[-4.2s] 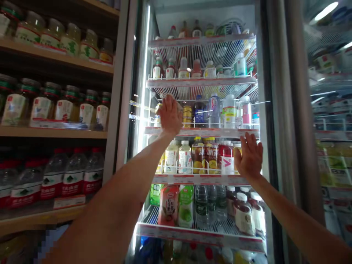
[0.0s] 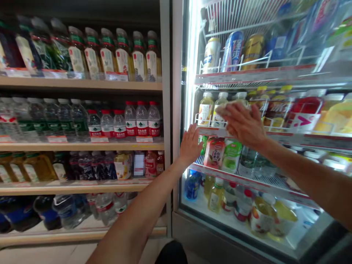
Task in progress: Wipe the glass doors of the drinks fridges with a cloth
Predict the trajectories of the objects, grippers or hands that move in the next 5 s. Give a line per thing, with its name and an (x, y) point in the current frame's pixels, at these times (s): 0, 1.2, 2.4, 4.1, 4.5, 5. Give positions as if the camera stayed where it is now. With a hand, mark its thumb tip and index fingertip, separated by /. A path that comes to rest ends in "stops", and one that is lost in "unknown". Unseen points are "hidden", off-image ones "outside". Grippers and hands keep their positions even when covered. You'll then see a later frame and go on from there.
crumpled beige cleaning cloth: (231, 112) (248, 106) hidden hidden (305, 158) (285, 162)
left hand: (201, 142)/(200, 128) (208, 158)/(213, 146) (212, 177)/(213, 164) (239, 170)/(242, 155) (228, 172)/(230, 156) (226, 170)/(226, 154)
right hand: (225, 127)/(220, 114) (242, 137)/(234, 126) unknown

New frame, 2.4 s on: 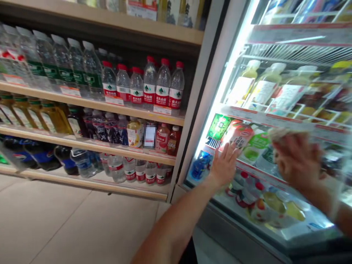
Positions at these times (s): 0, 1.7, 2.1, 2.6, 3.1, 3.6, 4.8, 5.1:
crumpled beige cleaning cloth: hidden hidden outside (348, 166) outside (339, 162) (279, 93) (289, 102)
left hand: (233, 164)/(237, 150) (271, 163)/(283, 146) (256, 162)/(265, 145) (253, 160)/(260, 142) (255, 150)/(267, 132) (254, 152)/(265, 135) (243, 135)/(248, 114) (299, 115)/(289, 90)

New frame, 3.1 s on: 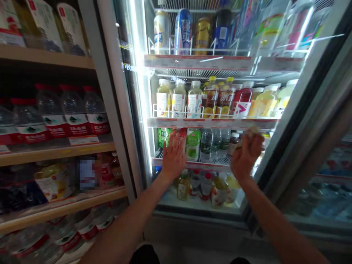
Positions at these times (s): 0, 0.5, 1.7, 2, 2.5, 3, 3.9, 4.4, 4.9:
crumpled beige cleaning cloth: (251, 138) (226, 145) (174, 108) (181, 113) (160, 83) (188, 85) (164, 60) (191, 70) (165, 55)
left hand: (183, 153)/(183, 138) (183, 156)/(182, 140) (163, 147)/(157, 130) (189, 121)/(177, 105) (172, 100)/(170, 82) (178, 91)/(182, 72) (171, 75)/(170, 57) (184, 74)/(188, 54) (176, 76)/(175, 53)
right hand: (236, 152)/(242, 139) (227, 152)/(226, 140) (175, 124)/(167, 112) (189, 132)/(188, 114) (214, 125)/(212, 109) (222, 120)/(222, 103) (238, 113)/(242, 94) (236, 114)/(242, 95) (237, 112)/(246, 93)

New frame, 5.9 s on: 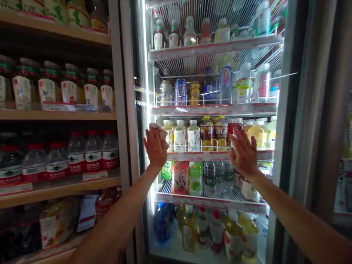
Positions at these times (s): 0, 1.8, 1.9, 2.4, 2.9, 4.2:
crumpled beige cleaning cloth: (158, 135) (227, 150) (193, 166) (179, 150) (165, 136) (213, 183)
left hand: (170, 146)/(167, 132) (169, 171)/(159, 154) (169, 171)/(159, 154) (164, 179)/(157, 162) (153, 184)/(146, 169) (196, 181)/(196, 166)
right hand: (231, 148)/(230, 134) (217, 172)/(216, 159) (203, 173)/(193, 164) (181, 162)/(169, 154) (166, 158)/(156, 146) (221, 187)/(209, 178)

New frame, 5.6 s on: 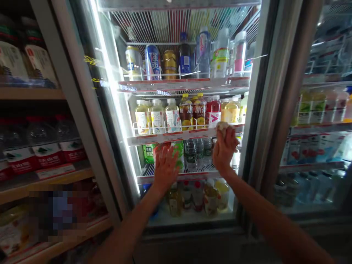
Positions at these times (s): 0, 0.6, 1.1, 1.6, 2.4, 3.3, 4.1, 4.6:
crumpled beige cleaning cloth: (225, 131) (164, 156) (161, 139) (185, 126) (230, 102) (243, 59) (165, 75) (135, 65)
left hand: (177, 166)/(178, 152) (148, 180)/(147, 165) (144, 174)/(142, 159) (142, 170)/(140, 155) (158, 135)/(153, 120) (151, 119)/(148, 105) (162, 81)/(162, 73) (143, 74)/(140, 59)
right hand: (217, 151)/(218, 137) (171, 170)/(161, 163) (164, 159)/(153, 149) unknown

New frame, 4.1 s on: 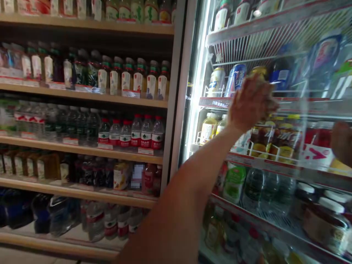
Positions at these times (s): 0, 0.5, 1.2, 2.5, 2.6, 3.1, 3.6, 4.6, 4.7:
crumpled beige cleaning cloth: (261, 92) (227, 82) (292, 65) (231, 60) (225, 57) (251, 69) (272, 71) (261, 70) (267, 61)
left hand: (257, 98)/(254, 88) (232, 90)/(234, 76) (285, 79)/(294, 54) (249, 66)/(250, 49) (240, 62)/(236, 48) (255, 73)/(257, 57) (269, 84)/(279, 67) (252, 98)/(249, 62) (237, 104)/(235, 74)

